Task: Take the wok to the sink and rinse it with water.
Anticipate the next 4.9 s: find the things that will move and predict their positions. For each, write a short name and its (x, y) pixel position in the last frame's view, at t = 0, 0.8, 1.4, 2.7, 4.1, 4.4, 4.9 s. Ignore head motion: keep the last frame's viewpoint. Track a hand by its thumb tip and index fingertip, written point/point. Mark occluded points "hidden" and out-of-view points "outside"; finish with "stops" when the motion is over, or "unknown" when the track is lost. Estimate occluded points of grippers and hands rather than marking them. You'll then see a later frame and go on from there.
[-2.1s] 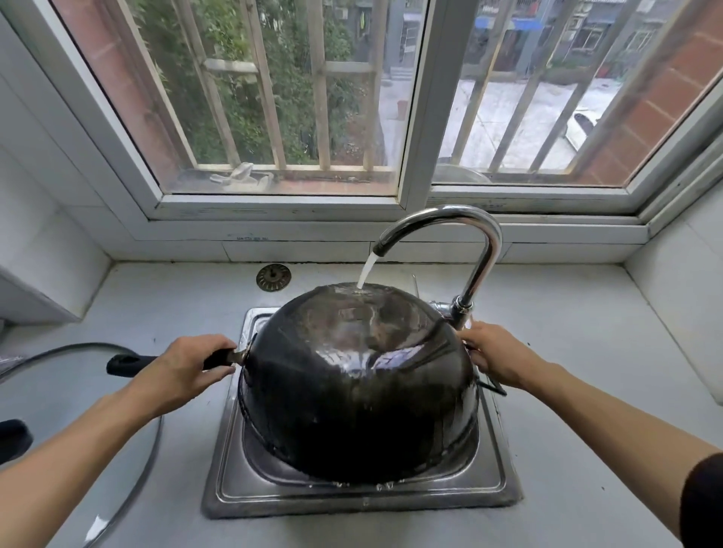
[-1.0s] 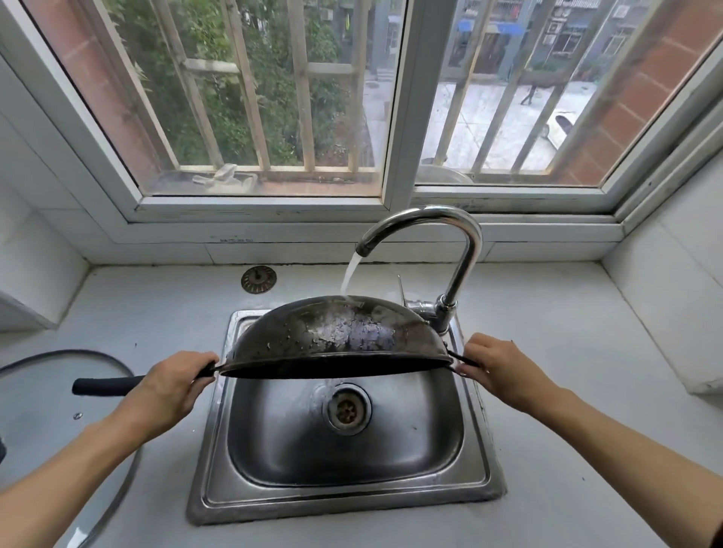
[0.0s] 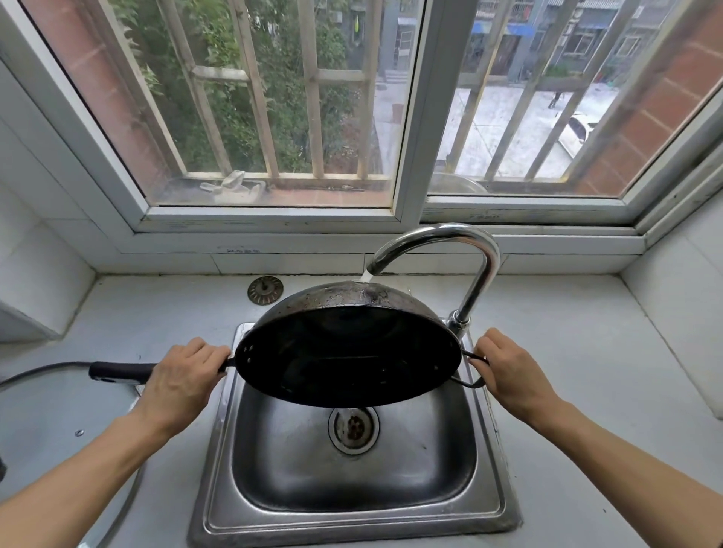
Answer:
black wok with long handle: (348, 347) (357, 344) (377, 349) (342, 350) (340, 361) (370, 361) (371, 383)
left hand: (219, 374)/(218, 366) (223, 362)/(225, 353) (234, 347)/(244, 337) (205, 399)/(208, 375) (205, 416)/(205, 393) (231, 406)/(234, 384) (237, 419)/(241, 402)
right hand: (475, 361)/(485, 362) (483, 390)/(485, 374) (502, 406)/(501, 391) (485, 366)/(472, 348) (488, 368)/(474, 352) (520, 383)/(505, 363) (531, 391)/(512, 371)

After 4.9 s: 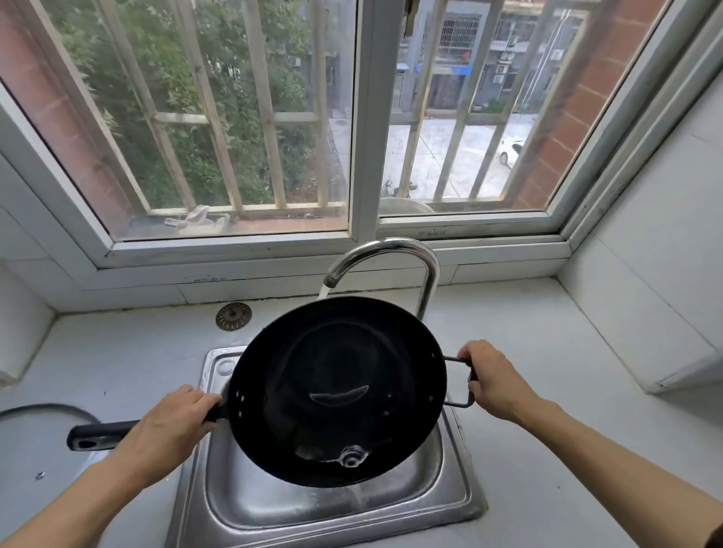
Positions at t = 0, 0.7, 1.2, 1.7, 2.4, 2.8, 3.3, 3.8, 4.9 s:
black wok with long handle: (337, 390) (308, 411) (311, 436) (309, 437) (308, 438) (308, 440) (310, 421) (311, 428) (305, 435)
chrome faucet lever: hidden hidden (375, 320) (375, 320) (375, 320) (375, 320) (375, 320) (381, 303) (377, 318)
left hand: (208, 441)/(212, 422) (169, 422)/(180, 400) (180, 439)/(189, 423) (180, 440)/(189, 425) (207, 431)/(207, 411) (235, 395)/(223, 378) (262, 386)/(249, 370) (255, 394)/(240, 380) (188, 444)/(189, 424)
right hand: (480, 381)/(462, 365) (448, 361)/(427, 342) (440, 386)/(425, 372) (432, 383)/(418, 372) (429, 382)/(411, 369) (390, 372)/(389, 341) (362, 340)/(364, 308) (369, 319)/(374, 303) (420, 423)/(408, 356)

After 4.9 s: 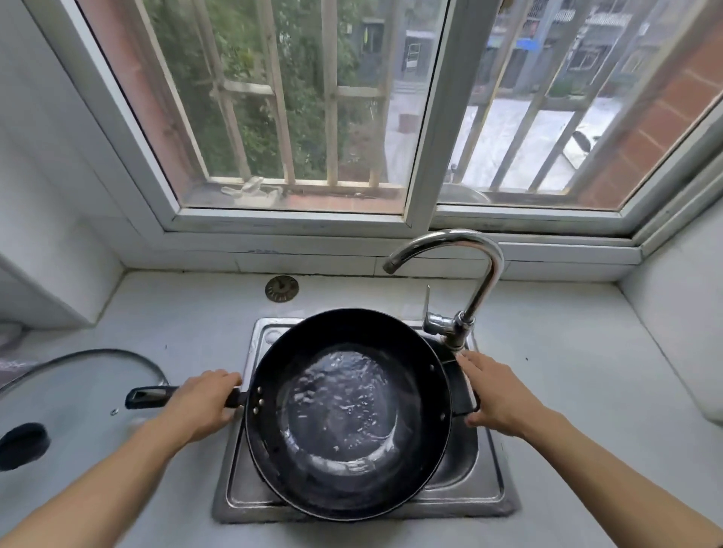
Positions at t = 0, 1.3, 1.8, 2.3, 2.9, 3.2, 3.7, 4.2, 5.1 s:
black wok with long handle: (348, 414) (362, 438) (368, 442) (367, 447) (365, 444) (367, 440) (363, 463) (359, 457) (349, 476)
left hand: (240, 405)/(241, 387) (212, 414)/(220, 408) (213, 422)/(221, 410) (223, 421)/(220, 417) (218, 406)/(218, 409) (219, 405)/(218, 408) (209, 429)/(208, 430) (189, 450)/(199, 424) (172, 452)/(173, 441)
right hand: (462, 419)/(455, 350) (520, 422)/(495, 393) (533, 420)/(515, 402) (528, 409)/(508, 391) (530, 415)/(510, 394) (534, 414)/(513, 394) (538, 435)/(512, 408) (553, 444)/(500, 378) (529, 493)/(475, 407)

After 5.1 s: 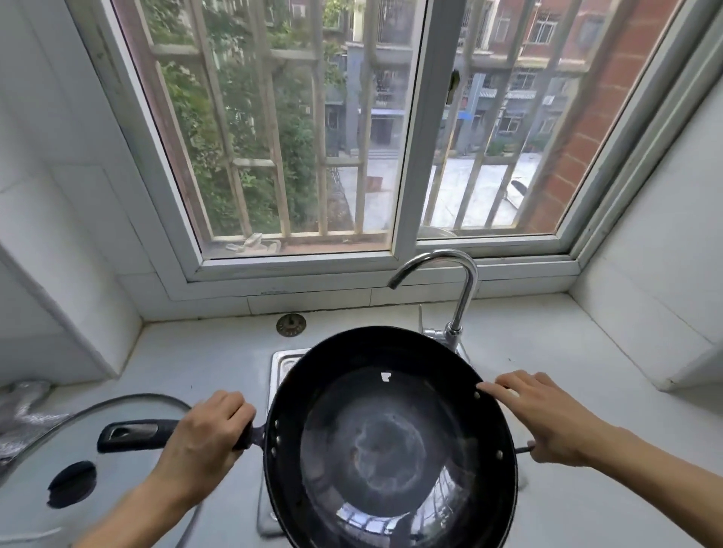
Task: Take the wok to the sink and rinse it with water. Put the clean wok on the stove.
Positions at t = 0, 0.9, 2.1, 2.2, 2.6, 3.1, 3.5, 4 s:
black wok with long handle: (389, 446) outside hidden hidden hidden hidden hidden hidden
left hand: (235, 451)/(240, 435) (350, 535)/(389, 526) unknown
right hand: (529, 440)/(476, 378) outside unknown

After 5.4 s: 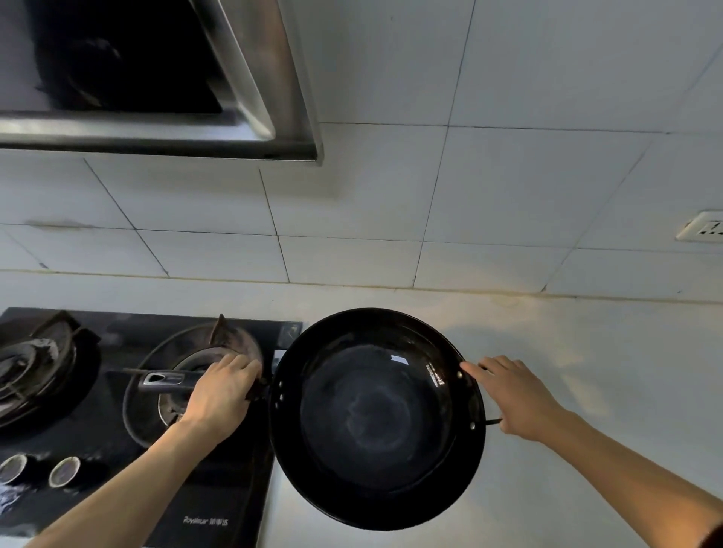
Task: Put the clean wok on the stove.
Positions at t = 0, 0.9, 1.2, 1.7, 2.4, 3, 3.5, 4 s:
black wok with long handle: (377, 418) (371, 410) (370, 409) (368, 398) (345, 409) (350, 400) (356, 397) (372, 402)
left hand: (242, 413)/(250, 389) (234, 426)/(247, 400) (239, 410)/(255, 387) (248, 470)/(253, 444) outside/(311, 536) (263, 431)/(259, 412) (269, 425)/(257, 403) (304, 457)/(279, 417)
right hand: (502, 415)/(461, 359) (486, 388)/(449, 341) (471, 392)/(450, 341) (456, 408)/(455, 382) (412, 491)/(426, 441) (401, 475)/(434, 423) (436, 452)/(444, 427) (447, 445)/(475, 404)

